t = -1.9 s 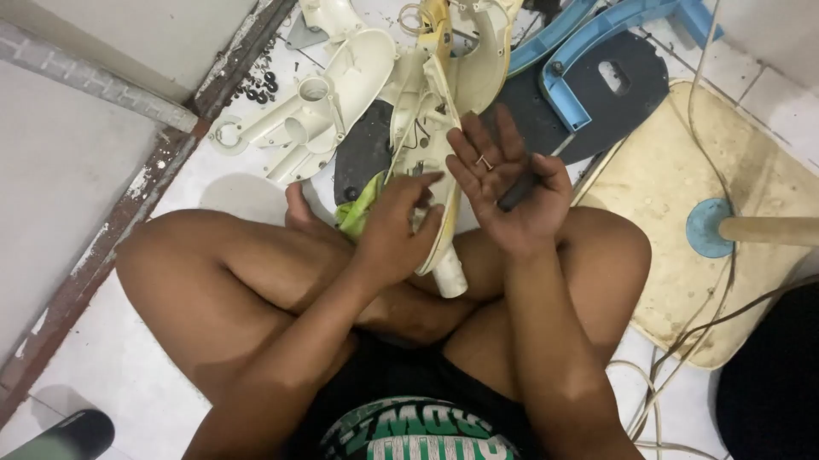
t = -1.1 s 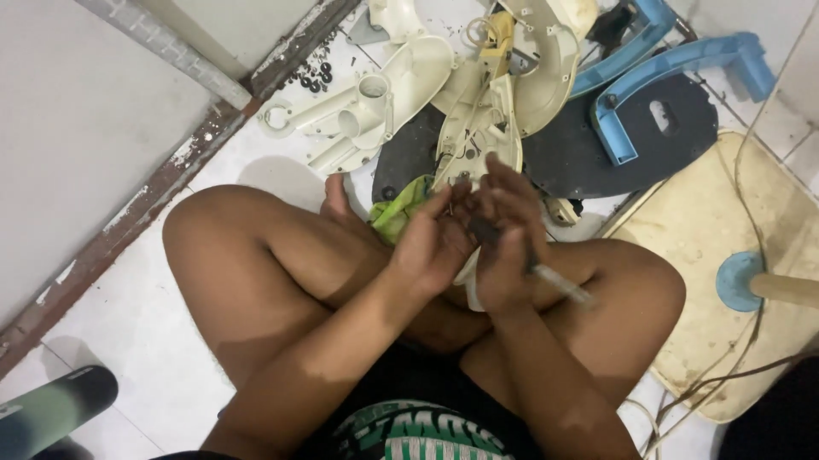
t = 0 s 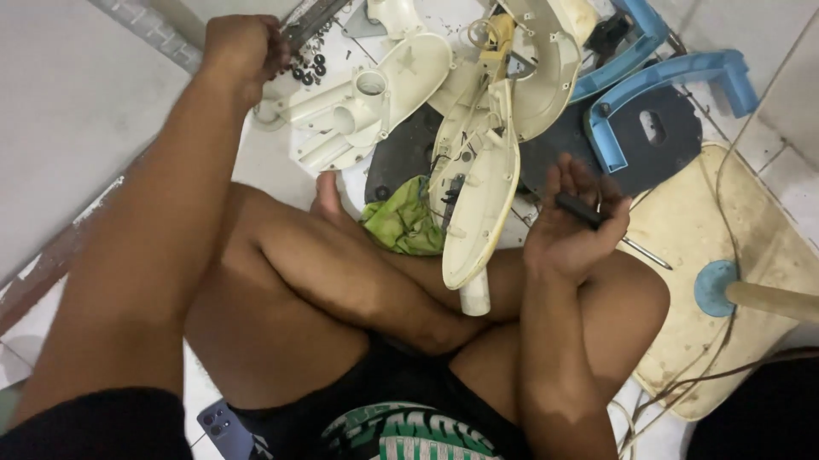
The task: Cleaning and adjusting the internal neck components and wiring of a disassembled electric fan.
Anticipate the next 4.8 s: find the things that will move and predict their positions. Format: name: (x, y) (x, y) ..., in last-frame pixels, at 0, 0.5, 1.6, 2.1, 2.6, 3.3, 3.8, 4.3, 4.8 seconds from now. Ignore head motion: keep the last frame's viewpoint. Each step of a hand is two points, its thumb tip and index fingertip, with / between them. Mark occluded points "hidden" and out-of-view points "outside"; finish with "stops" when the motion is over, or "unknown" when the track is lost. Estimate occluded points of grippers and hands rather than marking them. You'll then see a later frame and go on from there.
black-handled screwdriver: (609, 230) (598, 225) (545, 220) (522, 250) (574, 279) (493, 227) (519, 206) (519, 202) (516, 200)
yellowed fan neck cover with tube end: (485, 198) (485, 198) (485, 198) (519, 299) (543, 273) (429, 188) (432, 119) (418, 123) (418, 123)
cream fan neck housing with switch and wires: (450, 156) (450, 156) (450, 156) (473, 201) (492, 275) (473, 201) (483, 175) stops
left hand: (260, 35)/(280, 23) (278, 84)/(285, 69) (418, 179)/(418, 169) (493, 286)/(497, 249) (509, 263)/(507, 186) (377, 201)/(371, 163) (402, 164)/(368, 110) (457, 193)/(454, 198) (459, 185)/(454, 191)
right hand: (629, 203)/(606, 181) (610, 199)/(588, 186) (521, 205)/(520, 208) (491, 254)/(511, 228) (544, 273)/(526, 241) (480, 236)/(486, 235) (490, 208)/(484, 218) (493, 197)/(483, 208) (490, 196)/(483, 205)

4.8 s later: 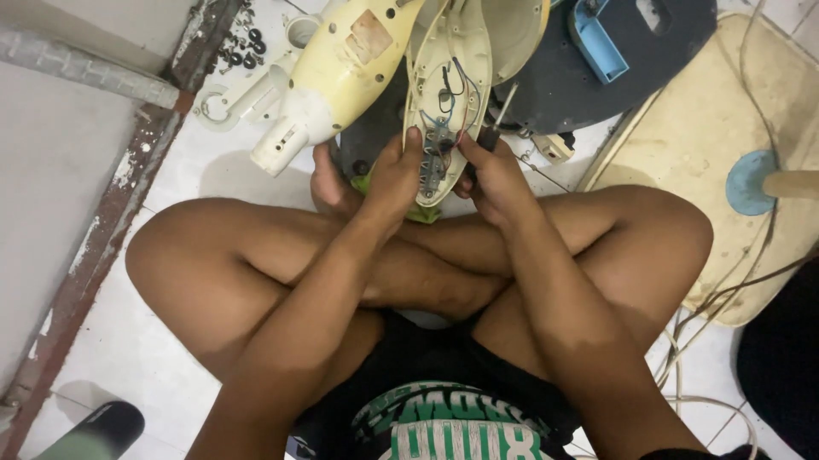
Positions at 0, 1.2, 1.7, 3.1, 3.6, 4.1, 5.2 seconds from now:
black-handled screwdriver: (493, 128) (471, 153) (473, 140) (517, 128) (468, 142) (438, 157) (479, 134)
cream fan neck housing with switch and wires: (448, 102) (435, 97) (434, 97) (418, 103) (418, 99) (420, 98) (425, 96)
left hand: (416, 126)/(420, 131) (410, 114)/(400, 118) (413, 136)/(387, 97) (409, 147)/(410, 147) (401, 149)/(407, 155) (402, 138)/(401, 145) (441, 146)/(433, 146)
right hand: (461, 130)/(457, 141) (434, 153)/(438, 139) (450, 148)/(447, 143) (492, 113)/(479, 125) (444, 153)/(442, 141) (433, 168)/(427, 146) (452, 135)/(452, 132)

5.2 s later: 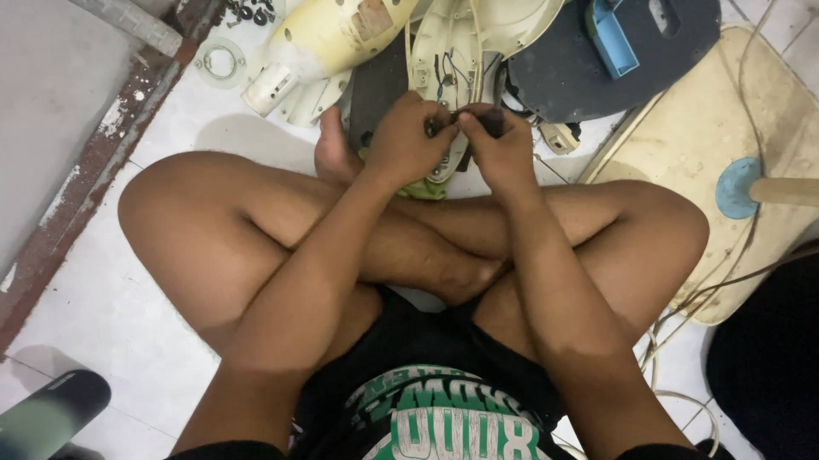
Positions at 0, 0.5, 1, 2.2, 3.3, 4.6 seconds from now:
left hand: (454, 128)/(445, 128) (451, 123)/(455, 127) (441, 116)/(448, 113) (445, 115)/(445, 108) (451, 129)/(447, 119) (444, 123)/(448, 112)

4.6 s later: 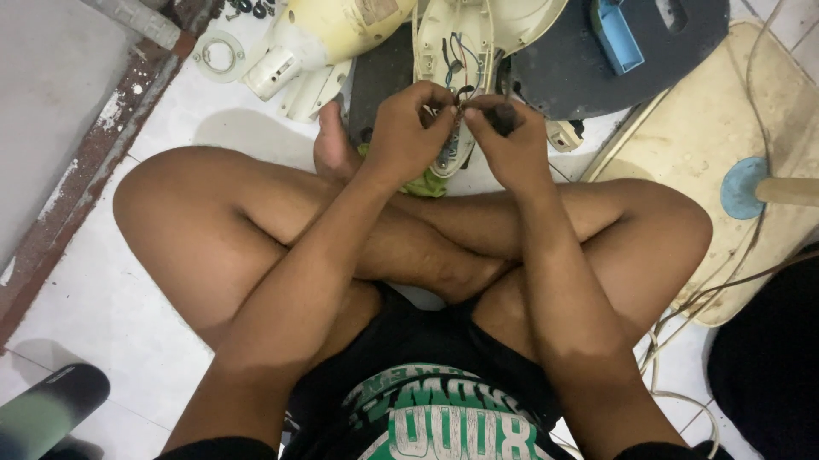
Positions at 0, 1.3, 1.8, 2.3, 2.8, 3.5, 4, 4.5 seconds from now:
black-handled screwdriver: (504, 112) (502, 121) (519, 109) (517, 107) (505, 106) (474, 137) (494, 118) (493, 114)
strip of black electrical tape: (462, 96) (463, 110) (477, 96) (473, 98) (463, 99) (435, 111) (449, 120) (445, 113)
left hand: (447, 117)/(452, 106) (449, 115)/(457, 107) (454, 130)/(462, 104) (455, 108)/(465, 109) (444, 104)/(443, 105) (420, 94)/(425, 106) (429, 121)/(414, 141) (432, 109)/(427, 116)
right hand: (470, 118)/(471, 110) (470, 115)/(476, 118) (487, 104)/(488, 94) (481, 108)/(481, 96) (474, 107)/(471, 101) (442, 133)/(445, 116) (454, 122)/(459, 122) (464, 122)/(459, 118)

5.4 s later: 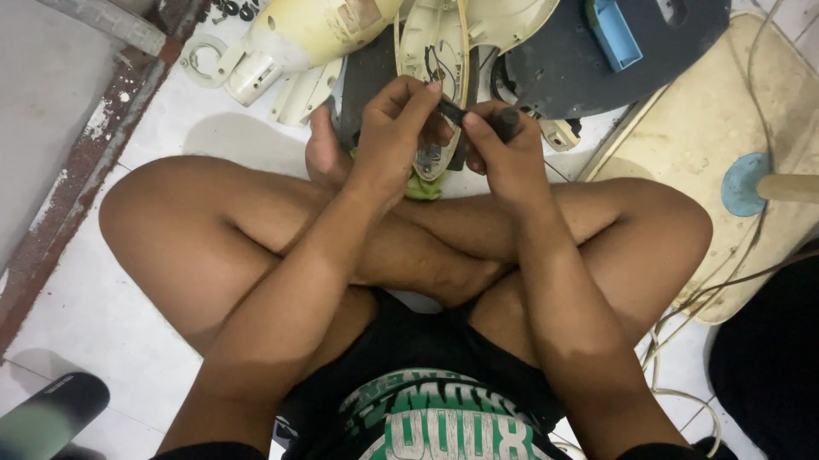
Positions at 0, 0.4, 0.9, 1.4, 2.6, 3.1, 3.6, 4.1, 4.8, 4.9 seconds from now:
black-handled screwdriver: (507, 121) (573, 94) (501, 117) (456, 120) (463, 120) (503, 113) (508, 102) (550, 88) (508, 110) (502, 110)
strip of black electrical tape: (452, 110) (503, 79) hidden hidden hidden hidden hidden hidden hidden hidden
left hand: (433, 90)/(434, 108) (418, 84)/(412, 70) (426, 135)/(430, 128) (427, 131)/(426, 132) (421, 111)/(425, 120) (422, 113)/(427, 119) (433, 119)/(440, 125) (445, 127)/(451, 123) (446, 119)/(453, 108) (443, 116)/(451, 108)
right hand: (471, 120)/(468, 124) (529, 96)/(540, 105) (469, 127)/(475, 111) (448, 120)/(448, 136) (439, 128)/(445, 135) (466, 121)/(466, 127) (470, 121)/(489, 109) (503, 123)/(520, 96) (479, 127)/(478, 111) (475, 128)/(478, 116)

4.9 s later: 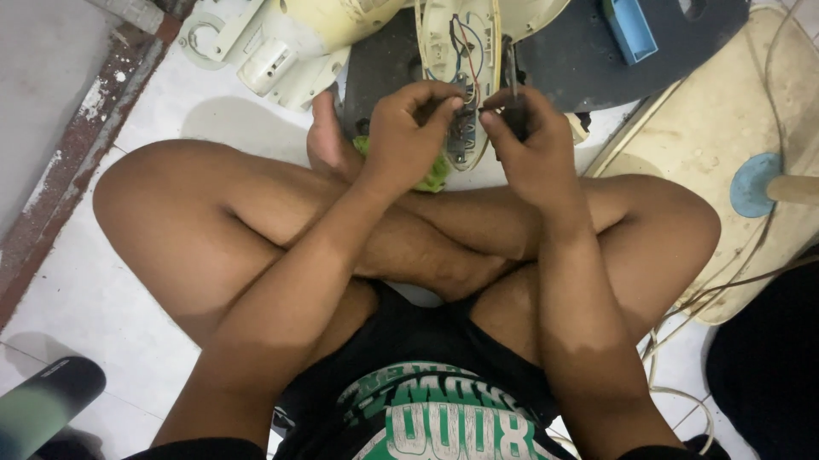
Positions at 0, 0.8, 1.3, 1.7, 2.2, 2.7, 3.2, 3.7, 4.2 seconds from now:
black-handled screwdriver: (514, 102) (494, 122) (522, 107) (513, 114) (508, 114) (478, 123) (509, 112) (510, 115) (502, 116)
left hand: (453, 106)/(461, 98) (456, 108)/(462, 101) (467, 117)/(471, 96) (463, 111)/(453, 118) (454, 107)/(453, 120) (446, 99)/(451, 121) (454, 112)/(461, 103) (457, 127)/(453, 122) (457, 128)/(451, 125)
right hand: (485, 119)/(489, 107) (473, 126)/(476, 106) (482, 118)/(482, 111) (479, 123)/(482, 108) (477, 118)/(476, 116) (458, 125)/(469, 115) (477, 114)/(473, 112) (473, 121)/(470, 122) (471, 122)/(472, 119)

